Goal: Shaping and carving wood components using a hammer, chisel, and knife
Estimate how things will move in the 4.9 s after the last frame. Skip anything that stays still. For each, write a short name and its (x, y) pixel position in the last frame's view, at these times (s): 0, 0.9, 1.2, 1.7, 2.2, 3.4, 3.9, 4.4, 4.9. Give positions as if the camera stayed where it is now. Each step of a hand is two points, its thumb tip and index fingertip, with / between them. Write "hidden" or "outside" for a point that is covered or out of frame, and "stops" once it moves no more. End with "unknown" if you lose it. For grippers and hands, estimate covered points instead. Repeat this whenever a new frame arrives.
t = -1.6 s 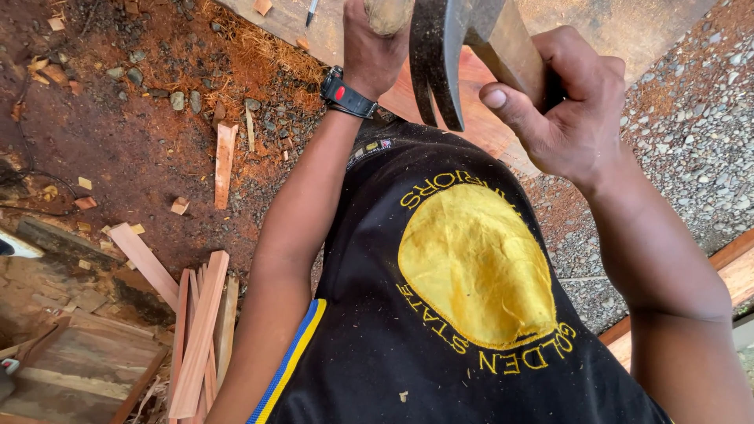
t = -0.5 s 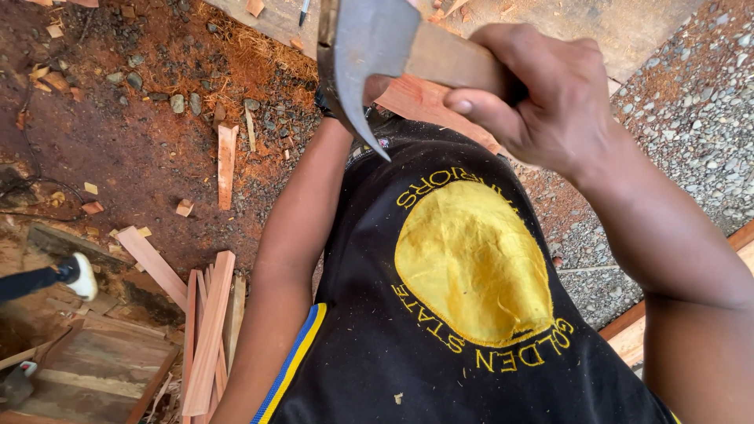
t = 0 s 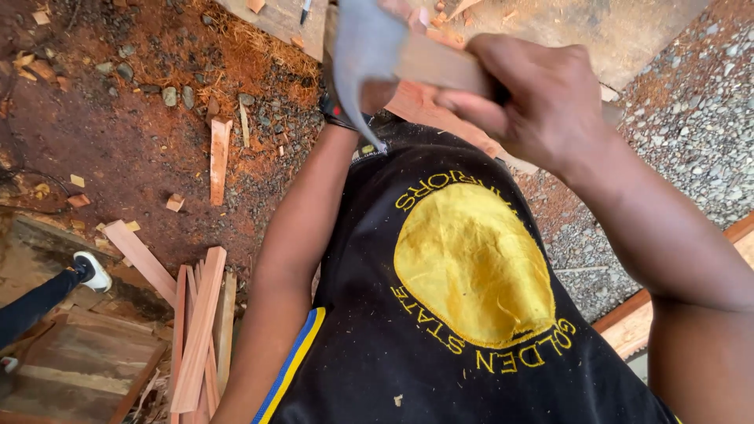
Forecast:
claw hammer with wooden handle: (430, 65) (568, 213) (570, 201) (553, 236) (508, 176) (533, 216) (486, 183) (531, 108) outside
wide chisel with wooden handle: hidden (396, 25) (393, 23) (385, 20) (387, 18) (383, 17) (384, 28) outside (354, 67)
left hand: (429, 16)/(403, 55) (450, 41)/(439, 56) (444, 36)/(436, 52) (433, 29)/(422, 49) (436, 26)/(419, 45) (429, 29)/(418, 47) (427, 42)/(426, 62) (404, 1)/(388, 36) (399, 89)/(406, 88)
right hand: (443, 103)/(467, 62) (493, 117)/(473, 156) (488, 123)/(473, 176) (480, 133)/(478, 190) (457, 137)/(458, 162) (480, 148)/(475, 200) (463, 171)/(470, 179) (497, 89)/(512, 117) outside

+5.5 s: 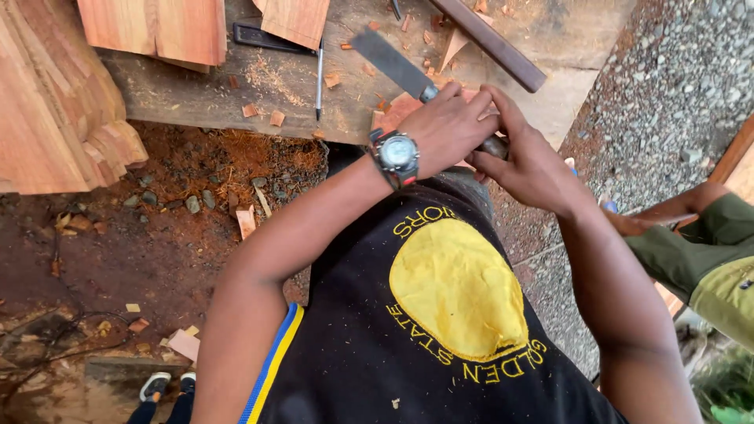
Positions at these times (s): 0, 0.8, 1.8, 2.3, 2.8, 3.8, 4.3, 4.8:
wide chisel with wooden handle: (431, 94) (508, 132) (447, 132) (444, 131) (446, 127) (448, 130) (445, 132) (442, 126)
curved notched wooden board with dark knot: (436, 127) (482, 134) (475, 124) stops
left hand: (485, 128)/(490, 123) (430, 152)/(422, 172) (438, 153)/(436, 168) (442, 158)/(436, 178) (440, 155)/(434, 182) stops
right hand: (482, 158)/(488, 86) (536, 163)/(522, 130) (463, 162)/(452, 136) (462, 168)/(452, 144) (465, 154)/(453, 133) (465, 151)/(452, 137) (461, 158)/(448, 139) (460, 147)/(446, 133)

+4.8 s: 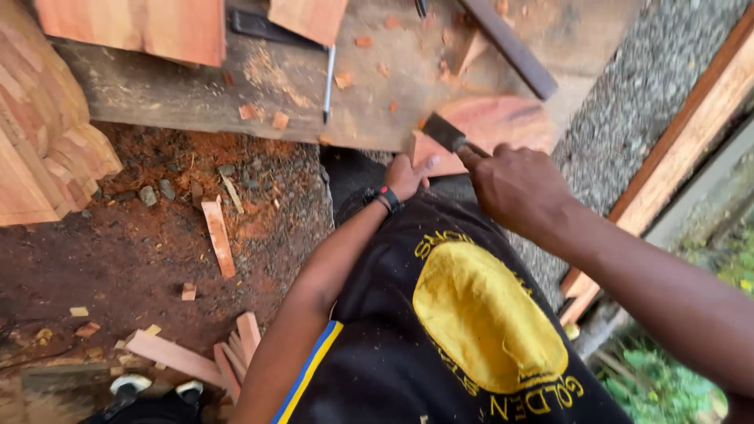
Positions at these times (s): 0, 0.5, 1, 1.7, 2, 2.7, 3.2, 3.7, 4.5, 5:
wide chisel with wooden handle: (462, 146) (463, 148) (464, 145) (585, 173) (641, 178) (650, 173) (648, 184) (622, 184) (584, 190) (577, 188)
curved notched wooden board with dark knot: (483, 130) (482, 129) (484, 128) (483, 117) (496, 112) (548, 122) (566, 132) (515, 143) (488, 155) (486, 157)
left hand: (436, 156)/(429, 185) (437, 159)/(426, 186) (439, 159)/(430, 179) (438, 131)/(427, 119) (447, 110)/(427, 131) (556, 120)/(534, 97) (629, 109)/(572, 95) (579, 107)/(528, 111) (554, 101)/(513, 94) (527, 135)/(499, 116)
right hand: (483, 172)/(462, 151) (489, 173)/(468, 154) (486, 176)/(467, 149) (597, 223)/(600, 189) (638, 226)/(646, 196) (640, 214)/(646, 190) (643, 221)/(638, 199) (620, 221)/(610, 203) (591, 220)/(574, 207) (584, 214)/(568, 203)

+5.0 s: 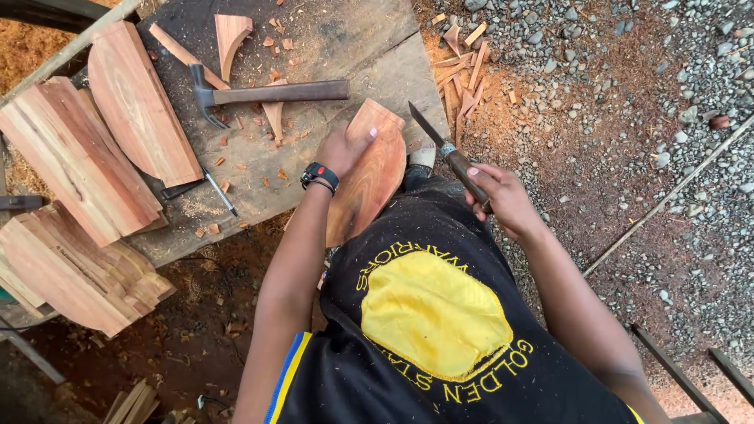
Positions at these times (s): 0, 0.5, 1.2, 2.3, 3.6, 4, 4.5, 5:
wide chisel with wooden handle: (448, 151) (450, 142) (438, 149) (422, 167) (418, 172) (419, 170) (409, 171) (402, 165)
curved notched wooden board with dark knot: (359, 173) (350, 167) (352, 140) (316, 147) (321, 146) (319, 144) (318, 143) (316, 136)
left hand: (376, 134)/(357, 133) (384, 148)/(350, 121) (363, 154)/(353, 132) (345, 142)/(330, 134) (350, 143)/(333, 131) (355, 140)/(334, 126) (355, 139)/(333, 121) (352, 135)/(330, 117)
right hand: (473, 172)/(462, 167) (475, 161)/(463, 161) (461, 177)/(457, 164) (433, 199)/(432, 168) (430, 202)/(427, 170) (429, 199)/(429, 167) (415, 205)/(421, 170) (404, 196)/(413, 163)

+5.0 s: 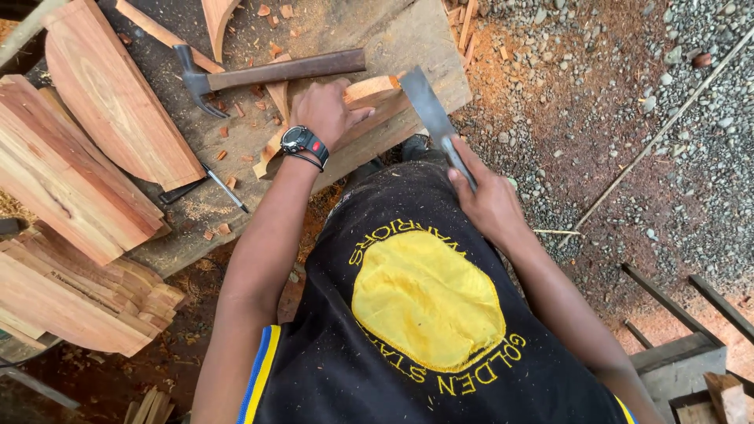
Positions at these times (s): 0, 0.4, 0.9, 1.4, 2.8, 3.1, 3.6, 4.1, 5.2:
wide chisel with wooden handle: (445, 138) (443, 134) (446, 139) (452, 144) (455, 204) (437, 207) (428, 207) (416, 202) (482, 151)
curved notched wooden board with dark knot: (333, 115) (332, 119) (331, 119) (333, 117) (355, 155) (354, 154) (355, 156) (355, 153) (358, 151)
left hand: (375, 110)/(345, 92) (377, 109)/(350, 100) (376, 111)/(349, 87) (374, 109)/(346, 90) (394, 190)/(394, 134) (394, 190)/(395, 135) (396, 192)/(396, 136) (388, 187)/(395, 132) (366, 172)/(361, 152)
right hand: (453, 171)/(455, 134) (453, 165)/(456, 130) (456, 172)/(459, 136) (463, 180)/(463, 143) (466, 236)/(467, 207) (445, 238)/(448, 206) (432, 236)/(440, 205) (409, 230)/(426, 199) (471, 181)/(476, 161)

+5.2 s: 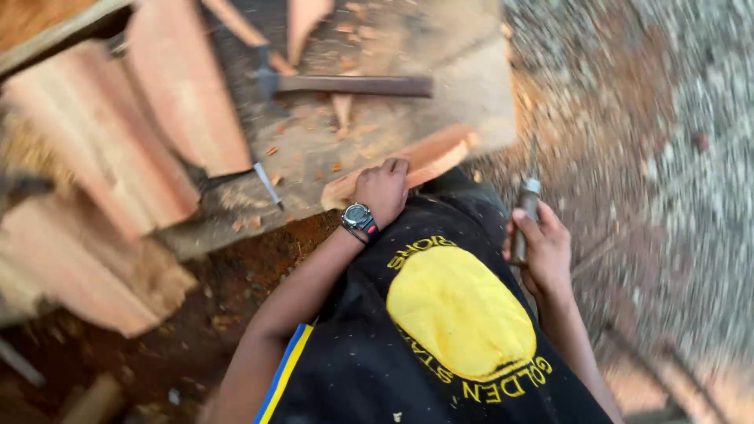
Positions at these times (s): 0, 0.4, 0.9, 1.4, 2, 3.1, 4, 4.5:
wide chisel with wooden handle: (531, 187) (572, 90) (533, 84) (449, 119) (393, 145) (358, 131) (348, 145) (337, 146)
curved notched wooden board with dark knot: (403, 167) (390, 164) (310, 193) (172, 249) (71, 162) (85, 263) (89, 257) (72, 265)
left hand: (407, 188)/(405, 169) (387, 192)/(375, 176) (291, 225)/(310, 233) (175, 280)/(194, 284) (95, 170)/(36, 162) (153, 256)/(76, 283) (57, 276)/(34, 282) (114, 247)/(41, 268)
right hand: (517, 213)/(523, 196) (562, 130)/(565, 113) (538, 126)/(538, 100) (452, 156)/(456, 135) (395, 188)/(401, 162) (367, 170)/(370, 154) (355, 185)/(359, 157) (345, 186)/(347, 154)

